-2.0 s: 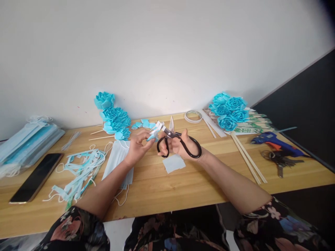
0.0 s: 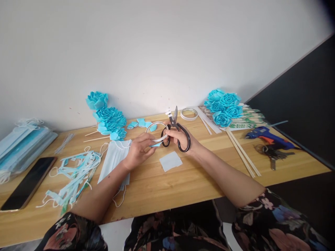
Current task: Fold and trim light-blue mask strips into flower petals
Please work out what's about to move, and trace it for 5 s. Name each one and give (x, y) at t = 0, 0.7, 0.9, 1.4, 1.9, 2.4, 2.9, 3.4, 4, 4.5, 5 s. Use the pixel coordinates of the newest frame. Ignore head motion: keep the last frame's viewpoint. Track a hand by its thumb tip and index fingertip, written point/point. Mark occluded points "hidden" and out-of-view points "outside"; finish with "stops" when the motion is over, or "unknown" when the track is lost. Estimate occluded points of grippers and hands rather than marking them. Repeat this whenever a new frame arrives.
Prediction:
black-handled scissors: (175, 130) (173, 132) (173, 133) (173, 133) (175, 130) (176, 130) (181, 127) (180, 128) (171, 139) stops
light-blue mask piece: (156, 144) (155, 140) (157, 140) (157, 141) (151, 136) (143, 131) (139, 128) (139, 130) (141, 128) (148, 133) (151, 136)
thin white tape roll: (157, 132) (153, 130) (153, 128) (153, 128) (151, 128) (149, 128) (146, 125) (145, 128) (143, 122) (152, 126) (154, 128)
left hand: (156, 146)/(156, 147) (153, 142)/(154, 143) (153, 142)/(155, 143) (153, 142)/(155, 144) (151, 139)/(150, 140) (145, 132)/(143, 136) (140, 130)/(139, 135) (139, 130)/(140, 134) (142, 131)/(143, 134) (149, 136)/(148, 140) (153, 139)/(151, 142)
right hand: (165, 131)/(164, 124) (164, 130)/(164, 123) (163, 132)/(163, 122) (162, 133)/(163, 123) (167, 129)/(164, 120) (174, 118)/(164, 122) (187, 111)/(168, 115) (189, 112)/(164, 121) (177, 120)/(154, 136) (173, 124)/(152, 141) (174, 124)/(152, 141)

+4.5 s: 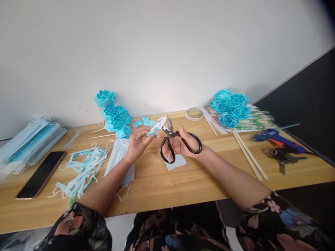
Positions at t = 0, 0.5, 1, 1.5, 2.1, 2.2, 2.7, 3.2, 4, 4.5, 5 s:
black-handled scissors: (176, 139) (176, 139) (176, 139) (176, 139) (177, 141) (177, 142) (213, 111) (198, 112) (179, 148) stops
light-blue mask piece: (153, 132) (156, 135) (157, 135) (156, 135) (155, 135) (155, 135) (173, 126) (162, 126) (140, 136) (145, 138) (155, 136)
thin white tape roll: (158, 125) (160, 126) (161, 126) (160, 126) (160, 126) (160, 126) (177, 121) (191, 132) (188, 127) stops
left hand: (155, 135)/(153, 138) (158, 138)/(156, 140) (157, 138)/(156, 139) (156, 138)/(155, 139) (156, 137)/(154, 139) (156, 137)/(154, 139) (172, 129)/(171, 130) (164, 128)/(161, 129) (141, 138)/(141, 141) (146, 140)/(144, 146) (157, 139)/(152, 144)
right hand: (178, 123)/(157, 140) (179, 123)/(157, 140) (179, 124)/(158, 138) (177, 125)/(158, 137) (177, 132)/(159, 141) (177, 137)/(159, 144) (206, 105)/(193, 95) (195, 109)/(188, 101) unknown

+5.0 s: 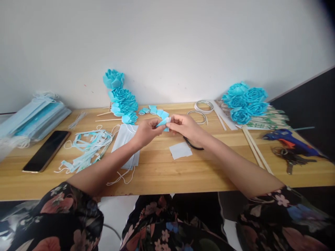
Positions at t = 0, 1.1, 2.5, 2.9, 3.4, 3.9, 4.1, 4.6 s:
light-blue mask piece: (164, 123) (168, 126) (167, 131) (167, 131) (165, 129) stops
right hand: (166, 125)/(168, 128) (169, 127)/(175, 131) (173, 126)/(165, 128) (175, 126)/(165, 129) (174, 123)/(166, 120) (169, 127)/(171, 132) (169, 128)/(171, 131) (171, 123)/(173, 129)

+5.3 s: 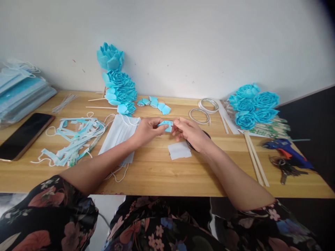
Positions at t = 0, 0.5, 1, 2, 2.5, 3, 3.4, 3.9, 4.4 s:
right hand: (173, 121)/(172, 127) (169, 126)/(171, 125) (171, 124)/(172, 130) (170, 125)/(174, 130) (174, 120)/(173, 128) (195, 109)/(194, 113) (199, 114)/(195, 114) (183, 128)/(181, 128) (184, 124)/(183, 126)

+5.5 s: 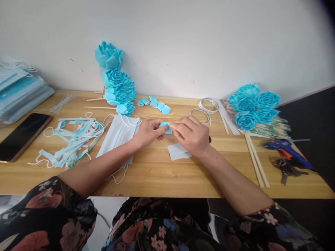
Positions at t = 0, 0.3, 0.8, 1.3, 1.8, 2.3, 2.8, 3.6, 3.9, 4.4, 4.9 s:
light-blue mask piece: (166, 128) (166, 127) (166, 127) (166, 127) (166, 125) (166, 126) (168, 128) (168, 124) (167, 124) (163, 120) (164, 120)
left hand: (172, 128)/(164, 133) (172, 127)/(164, 132) (170, 127)/(164, 131) (170, 126)/(163, 130) (168, 124)/(167, 130) (166, 122)/(165, 130) (169, 124)/(166, 132) (169, 125)/(164, 129) (169, 127)/(163, 131) (166, 121)/(159, 127) (166, 121)/(161, 127)
right hand: (176, 126)/(169, 128) (174, 127)/(168, 128) (177, 125)/(171, 126) (176, 126)/(169, 127) (175, 126)/(168, 127) (175, 125)/(168, 122) (171, 128)/(167, 117) (172, 126)/(168, 118) (182, 118)/(177, 112) (182, 124)/(178, 123) (178, 125)/(176, 127)

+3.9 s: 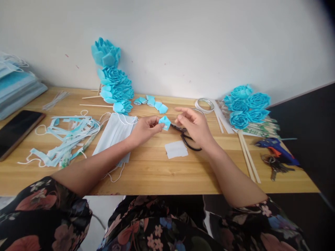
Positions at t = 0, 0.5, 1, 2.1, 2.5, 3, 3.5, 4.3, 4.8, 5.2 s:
right hand: (179, 117)/(174, 110) (179, 123)/(175, 122) (176, 124)/(174, 126) (177, 122)/(172, 123) (176, 122)/(170, 123) (177, 122)/(170, 123) (173, 123)/(167, 124) (172, 123)/(170, 111) (170, 126)/(166, 114) (171, 125)/(166, 114)

